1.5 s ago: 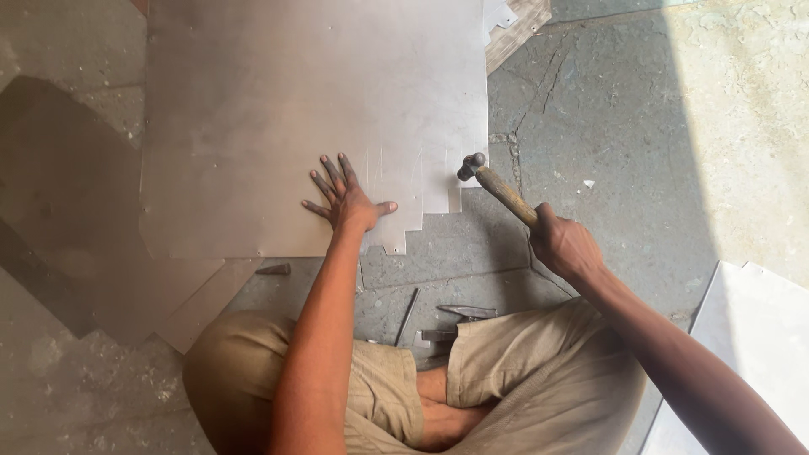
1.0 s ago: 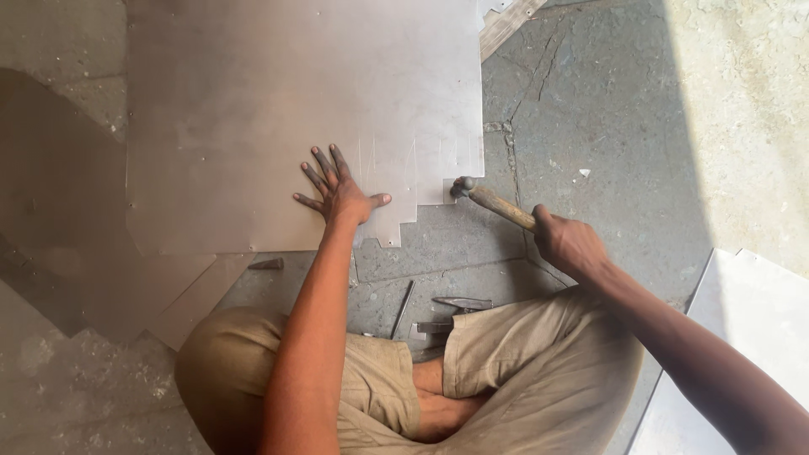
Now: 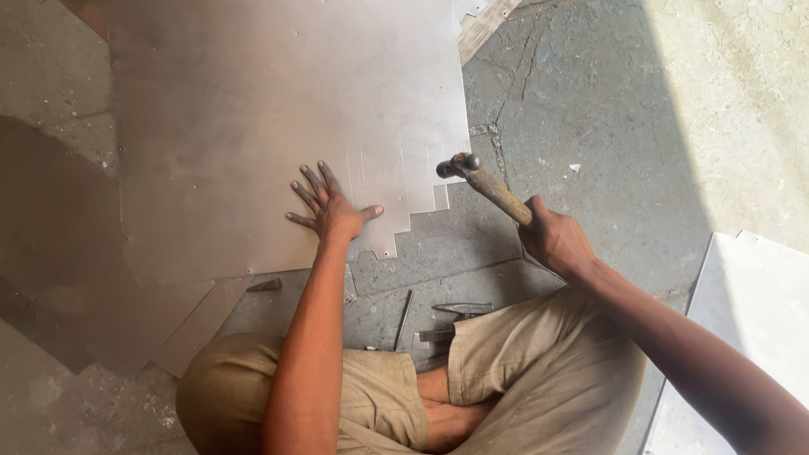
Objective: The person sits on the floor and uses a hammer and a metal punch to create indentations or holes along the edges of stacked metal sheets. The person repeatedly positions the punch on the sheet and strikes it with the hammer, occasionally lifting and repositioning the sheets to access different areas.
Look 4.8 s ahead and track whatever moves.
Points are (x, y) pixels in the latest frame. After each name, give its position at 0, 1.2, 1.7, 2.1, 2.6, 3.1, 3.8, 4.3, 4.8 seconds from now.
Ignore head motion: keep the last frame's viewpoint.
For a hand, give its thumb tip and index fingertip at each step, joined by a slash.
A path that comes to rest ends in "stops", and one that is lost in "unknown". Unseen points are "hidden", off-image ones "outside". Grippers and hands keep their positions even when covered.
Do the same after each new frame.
ball-peen hammer with wooden handle: (503, 197) (505, 239) (572, 320) (572, 320) (572, 320) (572, 320) (554, 234) (529, 235) (467, 228)
large metal sheet with stepped corners: (291, 120) (291, 120) (291, 120) (271, 103) outside outside (224, 29) (253, 76) (272, 112)
left hand: (384, 215)/(318, 165) (376, 222)/(320, 167) (325, 191)/(316, 169) (343, 237)/(308, 190) (454, 176)/(410, 105) (23, 122)/(134, 11) (328, 178)/(324, 179) (365, 213)/(346, 219) (371, 215)/(351, 216)
right hand: (525, 227)/(531, 216) (544, 243)/(550, 235) (490, 200)/(490, 198) (467, 158)/(471, 152) outside (416, 4)/outside (558, 228)/(575, 207) (519, 232)/(525, 205) (474, 236)/(487, 217)

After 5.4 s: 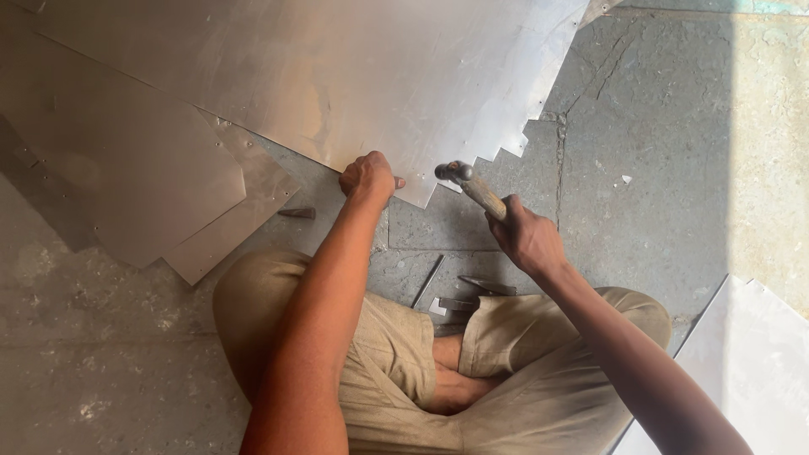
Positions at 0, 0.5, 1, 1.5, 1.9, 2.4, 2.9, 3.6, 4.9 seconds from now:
ball-peen hammer with wooden handle: (493, 206) (498, 202) (504, 211) (485, 201) (458, 192) (468, 196) (574, 219) (582, 218) (582, 218)
large metal sheet with stepped corners: (348, 53) (350, 60) (347, 59) (340, 62) (342, 59) (344, 50) (347, 41) (344, 66) (335, 37)
left hand: (402, 184)/(380, 184) (399, 184)/(378, 182) (398, 182)/(379, 186) (401, 187)/(382, 189) (403, 188)/(381, 187) (404, 187)/(381, 184) (413, 177)/(402, 184) stops
right hand: (490, 219)/(508, 213) (499, 224)/(516, 218) (508, 228)/(524, 221) (488, 219)/(507, 214) (468, 208)/(481, 206) (478, 211)/(491, 211) (561, 231)/(580, 227) (441, 292)/(416, 268) (552, 213)/(565, 195)

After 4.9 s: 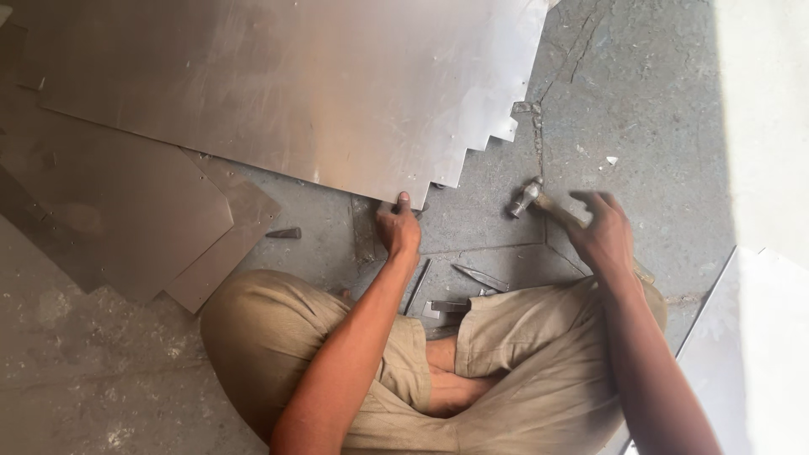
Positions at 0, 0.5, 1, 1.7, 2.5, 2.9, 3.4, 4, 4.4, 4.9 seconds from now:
ball-peen hammer with wooden handle: (571, 225) (575, 230) (612, 192) (549, 216) (605, 168) (777, 313) (779, 293) (514, 216) (502, 217) (493, 293)
large metal sheet with stepped corners: (310, 70) (322, 77) (300, 43) stops
thin metal punch: (416, 286) (416, 286) (429, 241) (448, 172) (440, 164) (441, 172) (442, 181) (443, 180) (445, 174) (440, 168)
left hand: (405, 194)/(405, 197) (408, 200)/(411, 202) (415, 252)/(414, 247) (453, 175)/(443, 180) (443, 180)/(437, 176) (442, 182)/(437, 176) (447, 185)/(442, 180) (442, 183)/(439, 177) (445, 181)/(439, 175) (441, 174)/(435, 177)
right hand: (555, 217)/(568, 197) (556, 230)/(567, 215) (578, 198)/(609, 175) (535, 248)/(553, 247) (577, 231)/(598, 224) (596, 245)/(609, 233) (639, 249)/(637, 256) (532, 249)/(550, 244) (517, 259)/(531, 251) (475, 302)/(491, 304)

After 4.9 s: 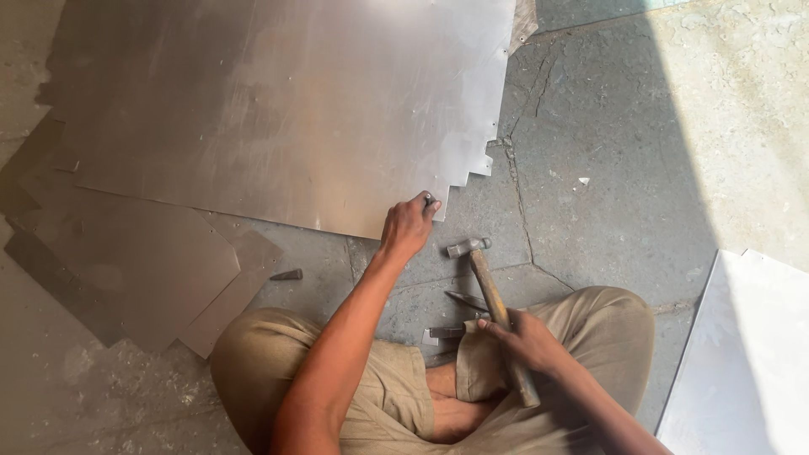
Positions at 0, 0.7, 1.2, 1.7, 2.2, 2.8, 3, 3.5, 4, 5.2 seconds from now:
ball-peen hammer with wooden handle: (497, 313) (486, 316) (486, 316) (486, 316) (542, 238) (494, 235) (588, 216) (503, 234) (518, 231) (479, 236)
large metal sheet with stepped corners: (284, 88) (307, 101) (306, 109) (289, 108) stops
thin metal punch: (429, 202) (410, 233) (412, 243) (417, 193) (425, 193) (434, 201) (433, 201) (433, 206) (419, 191) (421, 211)
left hand: (436, 206)/(431, 209) (419, 233)/(411, 237) (416, 239)/(407, 238) (425, 198)/(419, 200) (435, 201)/(427, 203) (440, 205)/(432, 200) (440, 206)/(432, 199) (440, 210)/(433, 202) (432, 195)/(425, 199) (433, 212)/(422, 207)
right hand: (481, 324)/(499, 325) (471, 196)/(472, 189) (472, 205)/(475, 195) (481, 255)/(504, 251) (530, 280)/(546, 265) (513, 254)/(529, 243) (548, 246)/(570, 235) (514, 257)/(524, 245) (519, 261)/(537, 257) (498, 249)/(509, 243)

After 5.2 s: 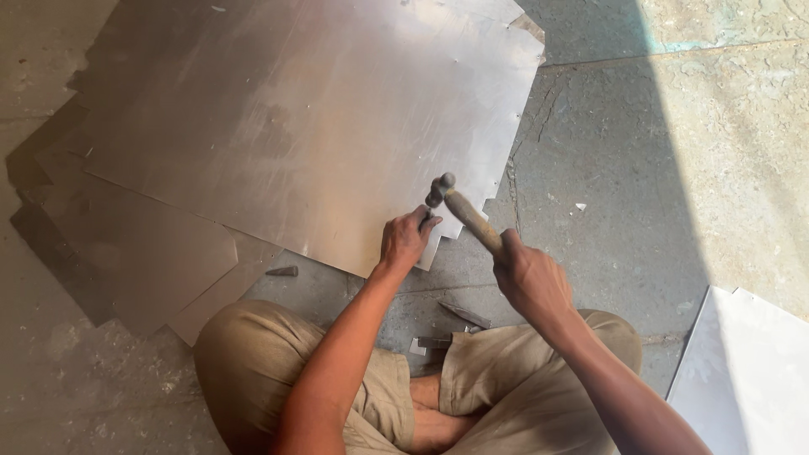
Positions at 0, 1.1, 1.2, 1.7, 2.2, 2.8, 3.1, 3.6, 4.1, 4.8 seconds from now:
ball-peen hammer with wooden handle: (480, 230) (583, 242) (650, 271) (650, 271) (650, 271) (564, 211) (557, 215) (555, 198) (559, 185) (584, 164)
large metal sheet with stepped corners: (310, 111) (308, 115) (288, 127) (243, 12) (311, 2) (341, 86) (342, 112) (352, 127) stops
thin metal punch: (427, 216) (419, 341) stops
thick tapered metal chisel: (465, 315) (465, 315) (465, 315) (465, 315) (465, 315) (465, 315) (465, 315) (473, 306) (459, 193) (460, 185)
small round metal nut: hidden (423, 237) (423, 237) (430, 249) (438, 260) (467, 256) stops
left hand: (439, 217)/(428, 212) (332, 256)/(336, 270) (263, 275)/(265, 287) outside (476, 31)/(479, 14) (508, 161)/(497, 167) (416, 191)/(407, 192) (445, 294)/(448, 293) (457, 213)/(446, 204) (460, 195)/(452, 186)
right hand: (500, 255)/(510, 249) (541, 226)/(559, 205) (541, 205)/(572, 161) (426, 219)/(419, 192) (444, 275)/(428, 264) (551, 232)/(572, 215) (553, 231)/(571, 217) (555, 214)/(570, 200) (547, 212)/(561, 199) (566, 208)/(597, 179)

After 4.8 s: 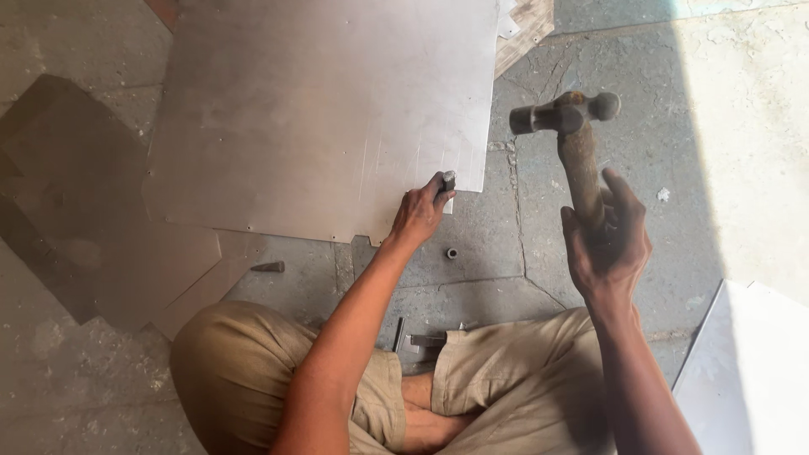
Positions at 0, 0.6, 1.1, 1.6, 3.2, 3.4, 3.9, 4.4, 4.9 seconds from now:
ball-peen hammer with wooden handle: (582, 177) (506, 212) (506, 229) (466, 227) (590, 309) (590, 309) (590, 309) (598, 283) (569, 255)
large metal sheet with stepped corners: (322, 101) (322, 101) (322, 101) (322, 101) (345, 70) (375, 41) outside (353, 62) (344, 84)
thick tapered metal chisel: (447, 183) (440, 165) (430, 166) (394, 164) (374, 348) stops
left hand: (453, 190)/(444, 179) (446, 176)/(438, 168) (437, 175)/(429, 167) (413, 169)/(403, 158) (355, 202)/(367, 215) (431, 187)/(442, 204) (381, 26)/(474, 39) (400, 216)/(388, 222) (411, 227)/(394, 237)
right hand: (566, 212)/(602, 181) (521, 241)/(527, 205) (524, 241)/(515, 210) (491, 232)/(473, 203) (502, 142)/(503, 142) (599, 19)/(597, 24) outside (522, 253)/(529, 225) (541, 254)/(551, 234)

